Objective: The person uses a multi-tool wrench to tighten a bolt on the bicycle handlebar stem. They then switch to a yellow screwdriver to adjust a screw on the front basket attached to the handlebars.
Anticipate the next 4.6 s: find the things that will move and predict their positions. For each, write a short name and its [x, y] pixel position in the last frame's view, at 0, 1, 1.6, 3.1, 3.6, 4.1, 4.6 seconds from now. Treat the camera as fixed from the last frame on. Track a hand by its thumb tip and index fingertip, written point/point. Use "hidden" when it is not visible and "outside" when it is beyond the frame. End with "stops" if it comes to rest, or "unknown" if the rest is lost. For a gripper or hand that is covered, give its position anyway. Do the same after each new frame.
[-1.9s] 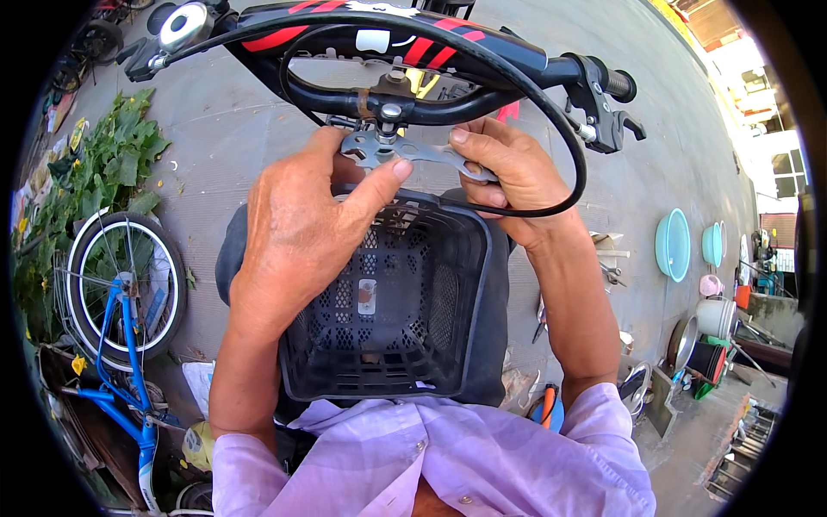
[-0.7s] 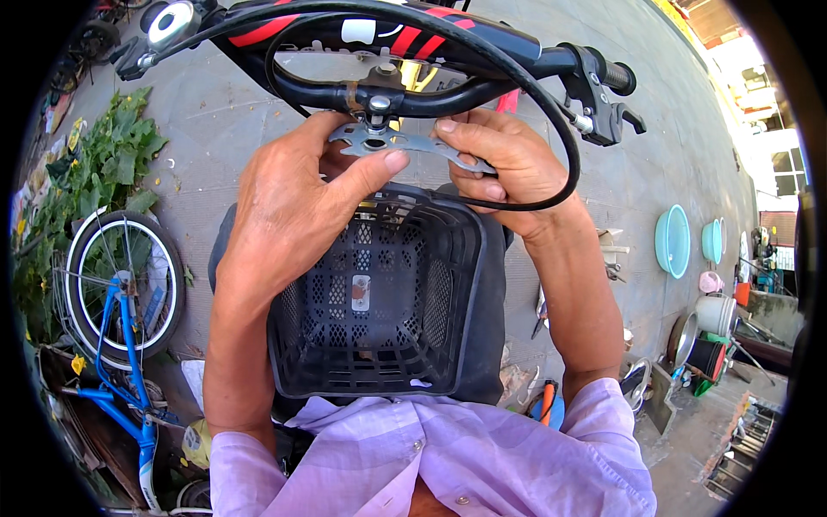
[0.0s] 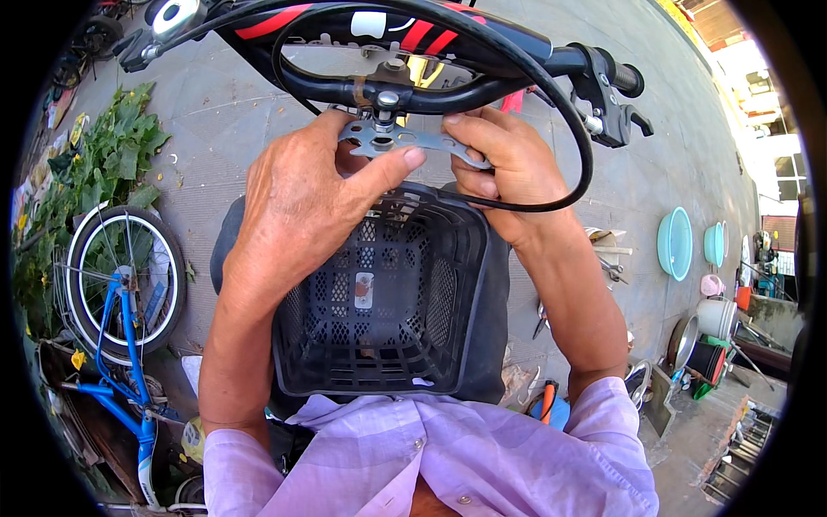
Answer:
flat silver multi-tool wrench: [413, 138] [413, 140] [416, 137] [418, 148] [416, 157] stops
left hand: [408, 156]/[360, 142] [406, 158]/[358, 145] [410, 154]/[359, 143] [387, 160]/[342, 141] [373, 157]/[343, 131] stops
right hand: [450, 120]/[444, 126] [453, 128]/[447, 130] [453, 123]/[445, 127] [472, 136]/[453, 136] [466, 162]/[437, 154] [444, 226]/[427, 167] [450, 213]/[439, 170]

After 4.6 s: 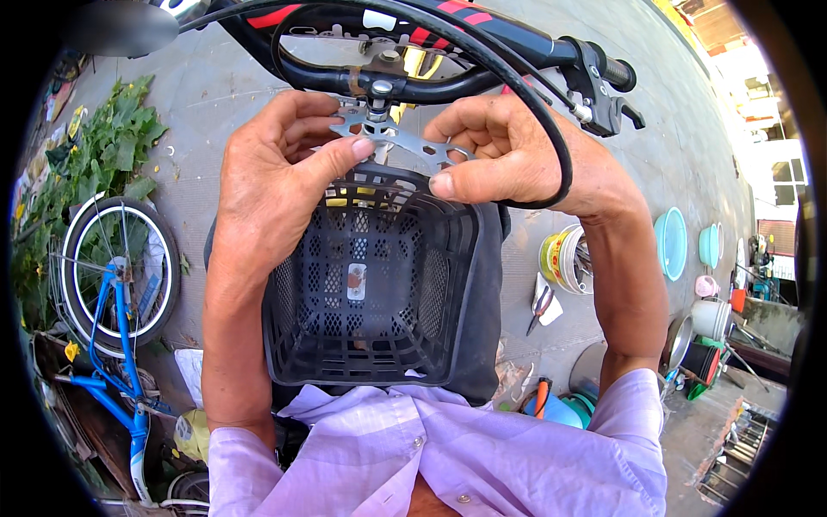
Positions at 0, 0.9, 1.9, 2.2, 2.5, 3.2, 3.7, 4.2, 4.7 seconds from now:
flat silver multi-tool wrench: [404, 140] [404, 130] [415, 126] [416, 126] [417, 124] [421, 123] [418, 123] [417, 120] [414, 118]
left hand: [370, 142]/[337, 108] [375, 144]/[338, 110] [380, 144]/[341, 119] [381, 145]/[343, 117] [393, 145]/[350, 113] [407, 140]/[360, 123] [403, 136]/[352, 131] [412, 135]/[351, 136] [411, 134]/[344, 140]
right hand: [442, 188]/[432, 152] [451, 176]/[446, 150] [448, 143]/[448, 121] [449, 144]/[456, 117] [453, 142]/[461, 113] [452, 144]/[467, 106] [462, 124]/[444, 136] [462, 110]/[439, 131] [458, 107]/[436, 123]

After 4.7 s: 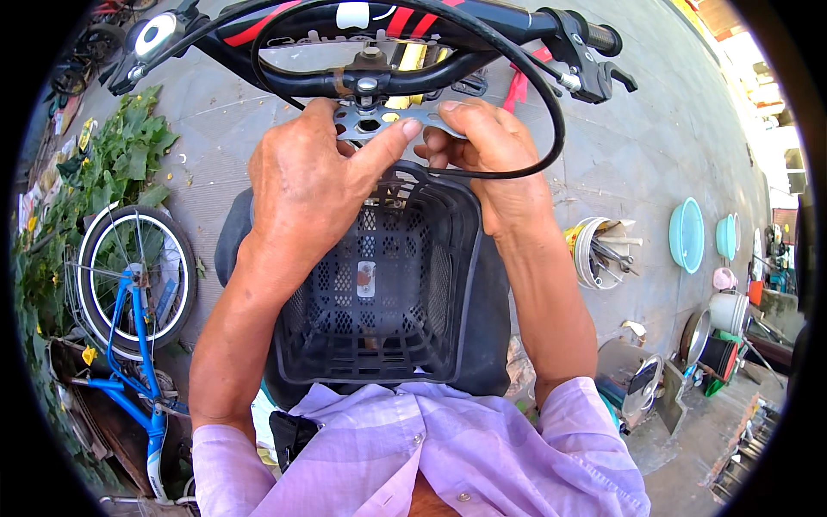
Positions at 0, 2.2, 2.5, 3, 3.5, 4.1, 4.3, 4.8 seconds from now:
left hand: [405, 133]/[341, 143] [383, 138]/[347, 124] [384, 140]/[346, 128] [384, 139]/[346, 130] [383, 136]/[347, 128] [384, 134]/[352, 121] [390, 141]/[350, 122] [388, 149]/[341, 135]
right hand: [450, 102]/[431, 120] [450, 118]/[439, 121] [452, 119]/[439, 123] [451, 121]/[436, 124] [450, 125]/[433, 128] [447, 123]/[436, 127] [453, 118]/[439, 123] [446, 109]/[432, 113]

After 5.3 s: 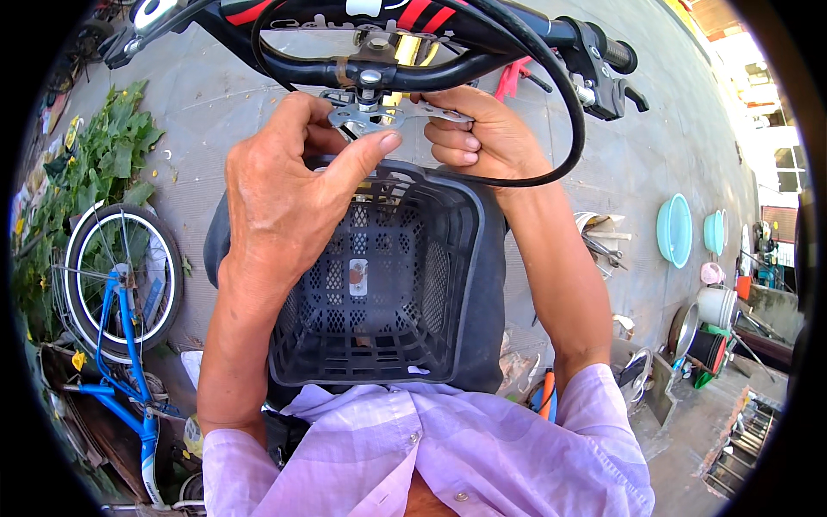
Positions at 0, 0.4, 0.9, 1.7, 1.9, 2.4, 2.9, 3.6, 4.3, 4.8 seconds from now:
left hand: [383, 141]/[334, 127] [377, 145]/[330, 134] [379, 143]/[336, 127] [399, 135]/[353, 117] [399, 139]/[353, 117] [396, 138]/[353, 114] [389, 143]/[353, 108] [392, 147]/[344, 121] [383, 148]/[342, 108] [385, 143]/[344, 114]
right hand: [436, 88]/[424, 99] [433, 77]/[430, 85] [423, 80]/[414, 86] [428, 85]/[418, 92] [429, 86]/[416, 91] [438, 92]/[432, 94] [463, 96]/[443, 111] [435, 97]/[427, 107] [444, 97]/[429, 97] [441, 91]/[426, 97]

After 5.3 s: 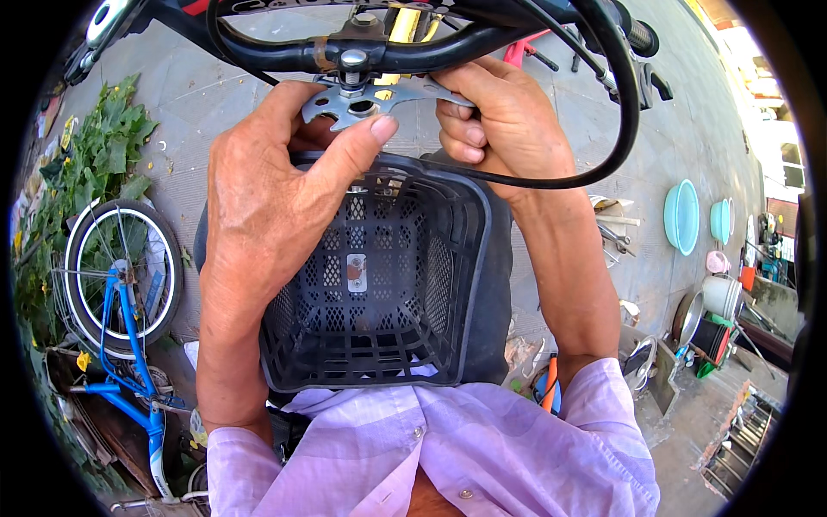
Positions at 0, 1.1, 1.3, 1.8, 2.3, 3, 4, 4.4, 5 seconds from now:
flat silver multi-tool wrench: [392, 93] [392, 90] [391, 90] [390, 89] [383, 88] [391, 91] [400, 107] [398, 107] [407, 110]
left hand: [384, 127]/[336, 102] [389, 125]/[319, 141] [388, 125]/[315, 145] [388, 125]/[305, 154] [384, 126]/[308, 149] [380, 131]/[332, 99] [340, 128]/[308, 110] [328, 119]/[310, 102] [323, 125]/[311, 99]
right hand: [443, 62]/[429, 78] [439, 56]/[434, 63] [437, 57]/[432, 64] [435, 53]/[432, 65] [427, 38]/[404, 41] [438, 53]/[435, 64] [456, 80]/[426, 89] [448, 85]/[418, 95] [429, 157]/[419, 99]

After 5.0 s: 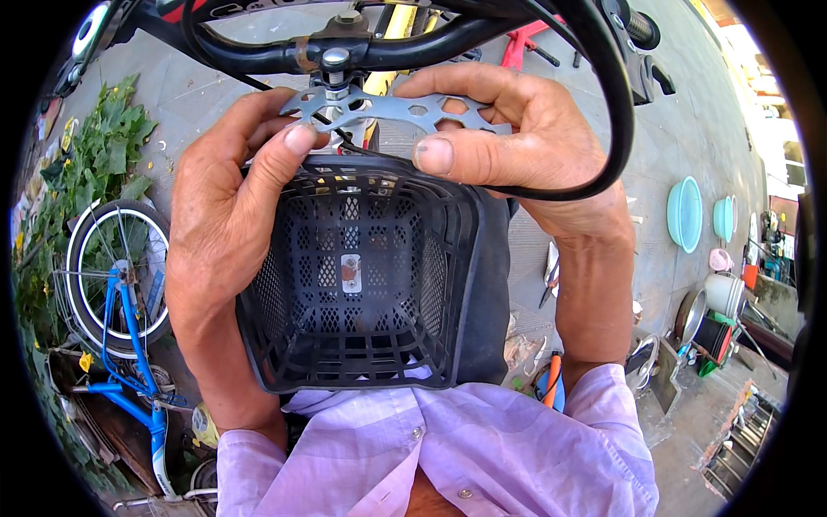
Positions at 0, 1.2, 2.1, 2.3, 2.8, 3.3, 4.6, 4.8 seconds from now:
flat silver multi-tool wrench: [394, 109] [379, 105] [382, 97] stops
left hand: [307, 128]/[297, 100] [343, 143]/[299, 104] [341, 144]/[302, 110] [343, 138]/[304, 109] [342, 127]/[315, 104] [350, 128]/[328, 98] [364, 129]/[341, 110] [369, 129]/[331, 97]
right hand: [415, 159]/[408, 97] [398, 135]/[400, 93] [407, 107]/[395, 75] [411, 102]/[396, 69] [400, 108]/[388, 77] [406, 110]/[391, 76] [401, 103]/[390, 77] [402, 102]/[389, 78]

